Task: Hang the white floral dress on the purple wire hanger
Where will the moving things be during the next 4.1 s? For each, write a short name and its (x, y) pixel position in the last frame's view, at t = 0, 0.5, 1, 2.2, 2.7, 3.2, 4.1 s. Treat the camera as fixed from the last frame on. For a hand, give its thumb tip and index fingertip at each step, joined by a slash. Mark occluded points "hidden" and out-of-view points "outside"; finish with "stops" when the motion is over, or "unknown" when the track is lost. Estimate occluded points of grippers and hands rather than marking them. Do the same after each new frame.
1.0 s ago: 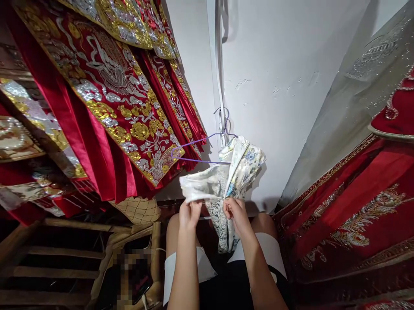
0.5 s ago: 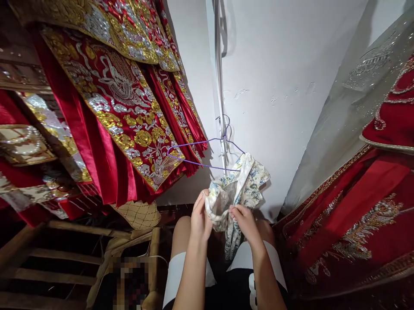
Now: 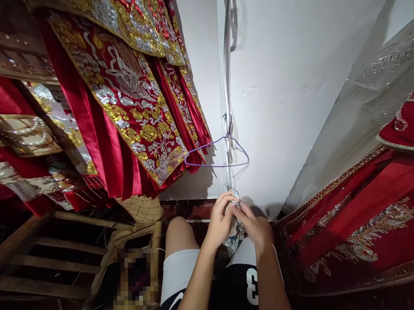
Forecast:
white floral dress: (234, 226) (234, 234) (227, 216) (219, 208) (214, 190) (219, 190) (241, 192)
purple wire hanger: (223, 151) (223, 151) (223, 151) (223, 151) (223, 151) (235, 146) (236, 145)
left hand: (235, 203)/(239, 203) (229, 222)/(229, 233) (227, 210)/(221, 193) (190, 186)/(192, 189) (185, 166)/(189, 166) (201, 149)/(203, 155) (211, 154)/(206, 165)
right hand: (232, 208)/(226, 201) (240, 203)/(239, 203) (223, 188)/(220, 171) (231, 168)/(228, 163) (241, 169)/(250, 178) (241, 172)/(249, 179) (273, 162)/(297, 136)

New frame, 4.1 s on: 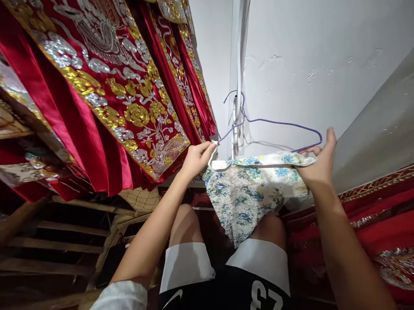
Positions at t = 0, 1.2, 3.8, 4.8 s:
white floral dress: (249, 191) (236, 183) (220, 190) (235, 179)
purple wire hanger: (252, 138) (239, 136) (234, 141) (240, 144)
left hand: (216, 145)/(209, 157) (193, 158)/(186, 147) (209, 202)/(207, 202) (243, 220)/(241, 223)
right hand: (290, 158)/(328, 128) (312, 153)/(293, 151) (233, 207)/(235, 217) (247, 200)/(246, 210)

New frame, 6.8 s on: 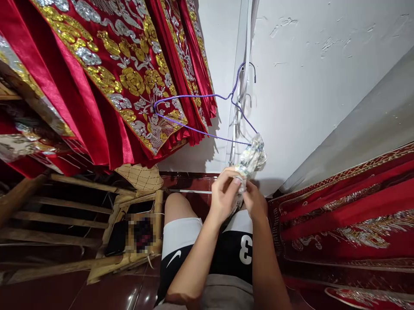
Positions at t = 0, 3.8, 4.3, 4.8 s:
white floral dress: (247, 171) (168, 216) (225, 162) (222, 165)
purple wire hanger: (220, 116) (182, 165) (264, 103) (252, 110)
left hand: (239, 178)/(243, 181) (212, 110)/(227, 134) (193, 173)/(207, 169) (211, 193)/(216, 189)
right hand: (238, 180)/(231, 182) (226, 176)/(228, 138) (278, 137)/(291, 109) (245, 184)/(240, 184)

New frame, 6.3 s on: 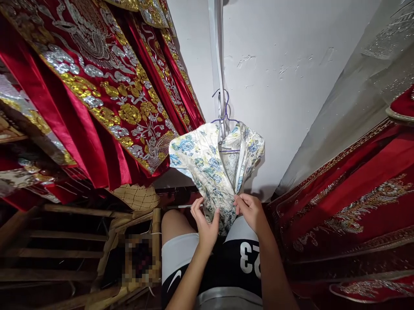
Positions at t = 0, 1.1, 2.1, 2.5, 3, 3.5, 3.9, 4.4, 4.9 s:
white floral dress: (219, 168) (224, 168) (230, 168) (233, 180) (235, 207) (230, 205) (228, 205) (218, 194) (223, 188)
left hand: (216, 210)/(203, 200) (226, 189)/(226, 187) (188, 174)/(188, 172) unknown
right hand: (234, 196)/(235, 209) (223, 145)/(220, 153) (226, 191)/(226, 199) (226, 199)/(228, 208) (242, 186)/(233, 191) (222, 196)/(226, 192) (229, 188)/(234, 188) (236, 151)/(231, 144) (243, 155)/(247, 157)

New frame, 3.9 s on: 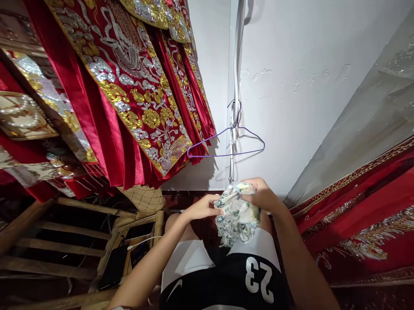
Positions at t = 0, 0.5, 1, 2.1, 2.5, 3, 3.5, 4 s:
white floral dress: (236, 214) (226, 201) (232, 196) (220, 192) (224, 195) (249, 189) (246, 183) (232, 184)
purple wire hanger: (230, 141) (230, 141) (230, 141) (242, 145) (244, 141) (247, 137) (236, 132) (237, 136)
left hand: (225, 215)/(226, 212) (204, 202)/(203, 203) (185, 183)/(189, 182) (184, 149)/(186, 151) unknown
right hand: (238, 196)/(244, 197) (246, 158)/(241, 151) (253, 164)/(257, 165) (247, 172)/(251, 171) (245, 175)/(241, 168) (283, 151)/(299, 132) unknown

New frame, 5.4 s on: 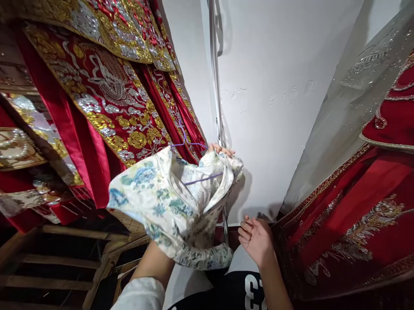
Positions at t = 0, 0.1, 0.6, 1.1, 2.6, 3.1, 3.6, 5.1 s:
white floral dress: hidden hidden (215, 198) (220, 194) (219, 186) (223, 184) (220, 186) (229, 204)
right hand: (251, 217)/(247, 218) (251, 217)/(248, 218) (262, 217)/(256, 218) (226, 223)/(224, 237) (222, 225)/(223, 238) (216, 186)/(214, 195) (224, 168)/(223, 178) (217, 225)/(222, 236)

